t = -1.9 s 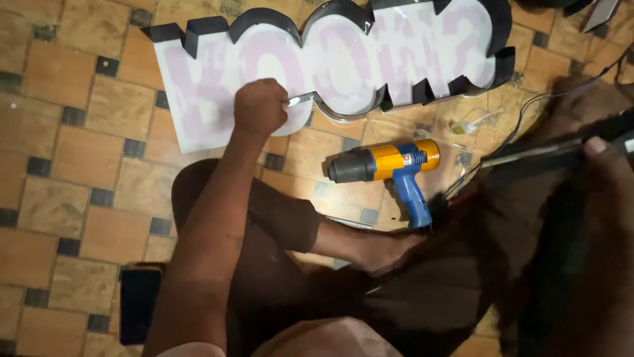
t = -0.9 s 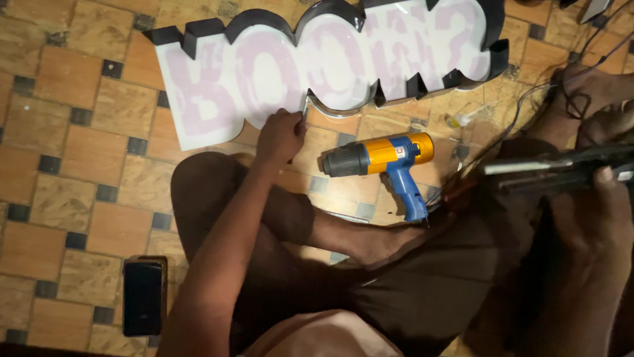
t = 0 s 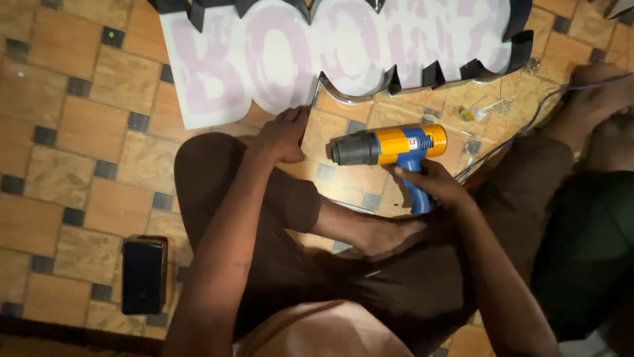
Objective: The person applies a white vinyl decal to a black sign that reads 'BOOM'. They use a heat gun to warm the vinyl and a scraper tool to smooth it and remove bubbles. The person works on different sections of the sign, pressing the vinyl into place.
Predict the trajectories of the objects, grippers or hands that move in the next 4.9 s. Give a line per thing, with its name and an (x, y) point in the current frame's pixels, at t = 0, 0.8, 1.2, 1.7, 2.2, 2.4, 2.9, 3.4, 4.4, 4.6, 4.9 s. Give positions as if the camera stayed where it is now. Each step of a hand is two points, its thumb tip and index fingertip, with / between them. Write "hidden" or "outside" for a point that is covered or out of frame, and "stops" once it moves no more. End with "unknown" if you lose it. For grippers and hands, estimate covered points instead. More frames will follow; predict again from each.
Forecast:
yellow and blue heat gun: (398, 145) (430, 158) (439, 159) (440, 152) (456, 152) (449, 147) (445, 144) (424, 147) (442, 143) stops
black edging strip: (314, 96) (342, 113) (354, 110) (358, 110) (373, 109) (371, 107) (369, 103) (364, 104) (379, 119) (377, 118) (371, 111)
left hand: (299, 154)/(312, 102) (333, 153)/(338, 125) (339, 155)/(346, 125) (342, 152)/(349, 130) (356, 151)/(365, 128) (354, 152)/(361, 130) (350, 144)/(359, 124) (342, 144)/(351, 129) (375, 144)/(383, 131) (373, 140)/(377, 130) (371, 136)/(367, 125)
right hand: (397, 173)/(398, 166) (415, 195)/(415, 186) (426, 195)/(419, 180) (429, 174)/(420, 172) (445, 172)/(438, 173) (441, 165)/(436, 170) (443, 159)/(437, 166) (425, 161)/(418, 172) (446, 174)/(468, 175) (445, 173)/(468, 175) (455, 173)/(482, 167)

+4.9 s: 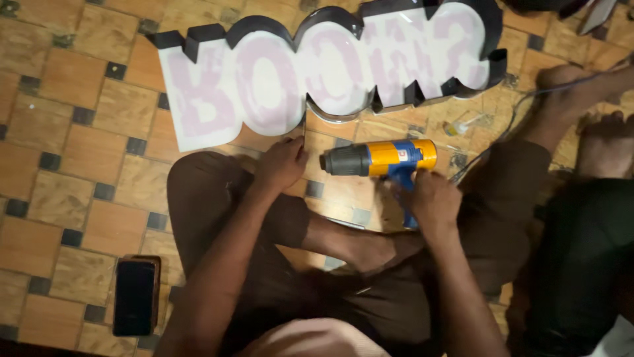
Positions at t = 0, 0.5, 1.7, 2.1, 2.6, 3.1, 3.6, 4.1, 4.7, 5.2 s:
yellow and blue heat gun: (390, 159) (376, 146) stops
black edging strip: (304, 127) (302, 117) (291, 118) (290, 116) (280, 105) (277, 100) (274, 94) (277, 97) (271, 96) (261, 94)
left hand: (305, 151)/(303, 141) (306, 130)/(305, 108) (288, 125)/(286, 111) (298, 124)/(291, 115) (295, 127)/(283, 96) (276, 122)/(278, 98) (273, 119)/(271, 105) (265, 138)/(267, 115) (251, 115)/(259, 112) (243, 105)/(257, 102)
right hand: (387, 186)/(416, 179) (288, 84)/(304, 83) (279, 74)/(288, 74) (279, 73)/(287, 72) (273, 76)/(283, 77) (272, 77)/(282, 76) (267, 74)/(272, 66) (278, 81)/(273, 73) (273, 79)/(267, 74) (266, 75)/(259, 71)

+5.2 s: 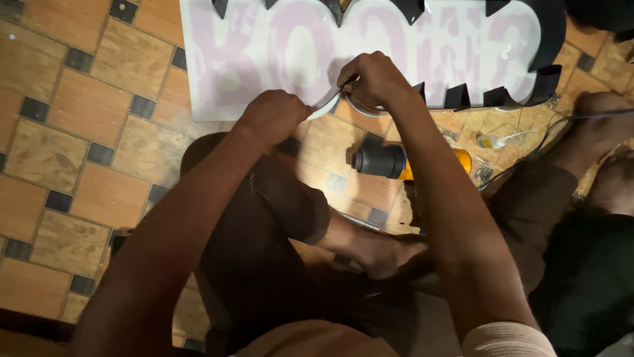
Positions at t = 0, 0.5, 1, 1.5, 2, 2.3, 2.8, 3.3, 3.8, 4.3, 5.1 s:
black edging strip: (325, 103) (323, 104) (317, 103) (327, 124) (349, 120) (339, 134) (347, 143) (346, 136) (348, 124) (338, 131) (311, 131)
left hand: (301, 112)/(315, 110) (292, 112)/(308, 111) (290, 112)/(309, 107) (306, 158)/(313, 140) (348, 124)/(356, 97) (353, 107)/(356, 90) (361, 112)/(357, 104) (352, 108)/(352, 89) (349, 108)/(338, 89) (344, 120)/(331, 110) (272, 137)/(264, 122)
right hand: (336, 84)/(328, 78) (337, 83)/(324, 84) (330, 83)/(318, 85) (446, 159)/(450, 156) (364, 117)/(357, 107) (354, 107)/(348, 98) (364, 113)/(352, 103) (369, 117)/(372, 94) (449, 208)/(447, 204) (445, 232)/(444, 218) (486, 260)/(474, 242)

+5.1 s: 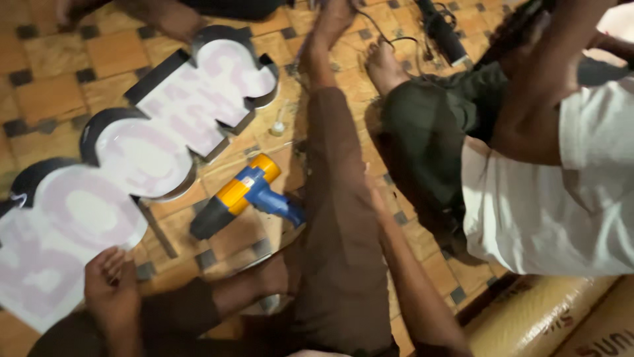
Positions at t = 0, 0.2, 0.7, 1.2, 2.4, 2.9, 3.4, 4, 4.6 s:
left hand: (129, 256)/(114, 251) (129, 249)/(113, 246) (138, 240)/(121, 237) (145, 233)/(127, 230) (168, 246)/(156, 235) (134, 223)/(120, 213) (108, 270)/(99, 263) (95, 235)/(86, 235) (86, 221)/(76, 214)
right hand: (352, 177)/(343, 174) (346, 157)/(327, 159) (381, 127)/(376, 121) (331, 179)/(329, 160) (395, 146)/(399, 148) unknown

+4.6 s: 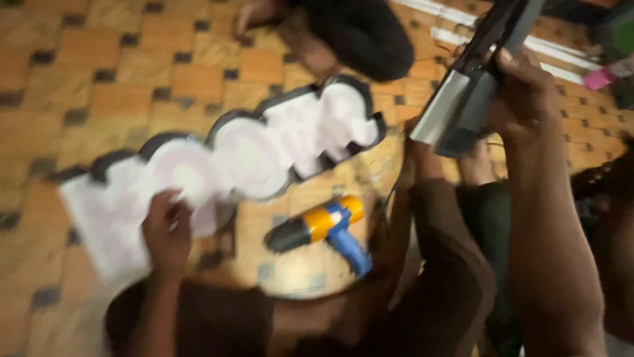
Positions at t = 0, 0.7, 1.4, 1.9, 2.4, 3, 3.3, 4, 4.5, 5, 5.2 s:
black corded flat iron: (480, 74) (247, 163) (252, 181) (256, 187) (252, 185) (250, 185) (248, 184) (248, 189) (250, 191) (237, 190) (218, 191)
black edging strip: (234, 229) (234, 229) (234, 229) (234, 229) (234, 229) (224, 244) (227, 243) (224, 247) (227, 247) (222, 239) (224, 241)
left hand: (184, 203)/(179, 194) (262, 219)/(213, 177) (208, 165)/(227, 143) (223, 155)/(247, 142) (220, 154)/(254, 155) (224, 157)/(250, 176) (224, 159)/(246, 179) (225, 166)/(246, 185) (233, 168)/(246, 191) (235, 171)/(240, 176) (224, 172)/(234, 170)
right hand: (508, 58)/(503, 50) (249, 208)/(219, 183) (255, 205)/(220, 195) (252, 203)/(218, 195) (246, 236)/(260, 205) (220, 241)/(234, 238) (225, 239)/(242, 240) (224, 218)/(245, 224) (225, 220)/(244, 224) (234, 244)/(252, 223) (224, 245)/(249, 218)

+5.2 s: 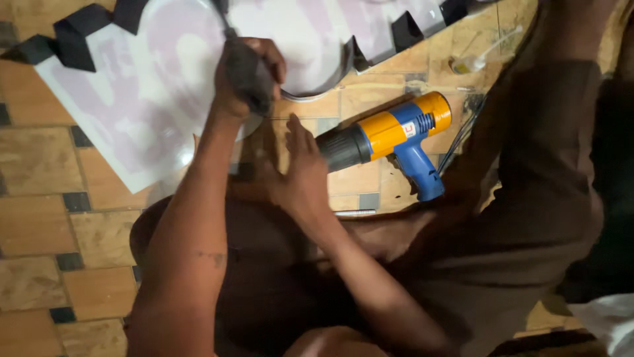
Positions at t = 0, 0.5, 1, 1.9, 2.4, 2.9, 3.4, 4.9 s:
black corded flat iron: (249, 75) (267, 82) (330, 82) (337, 127) (327, 179) (331, 173) (296, 148) (298, 76)
black edging strip: (264, 144) (271, 147) (277, 151) (283, 153) hidden hidden hidden (243, 159)
left hand: (254, 44)/(270, 40) (291, 86)/(281, 64) (234, 0)/(263, 12) (244, 6)/(259, 27) (223, 12)/(250, 43) (230, 27)/(252, 45) (231, 18)/(259, 59) (270, 35)/(296, 62)
right hand: (264, 151)/(294, 115) (253, 112)/(278, 112) (263, 96)/(291, 97) (273, 110)/(290, 106) (267, 130)/(273, 124) (261, 120)/(270, 115) (259, 101)/(273, 105) (270, 127)/(291, 55)

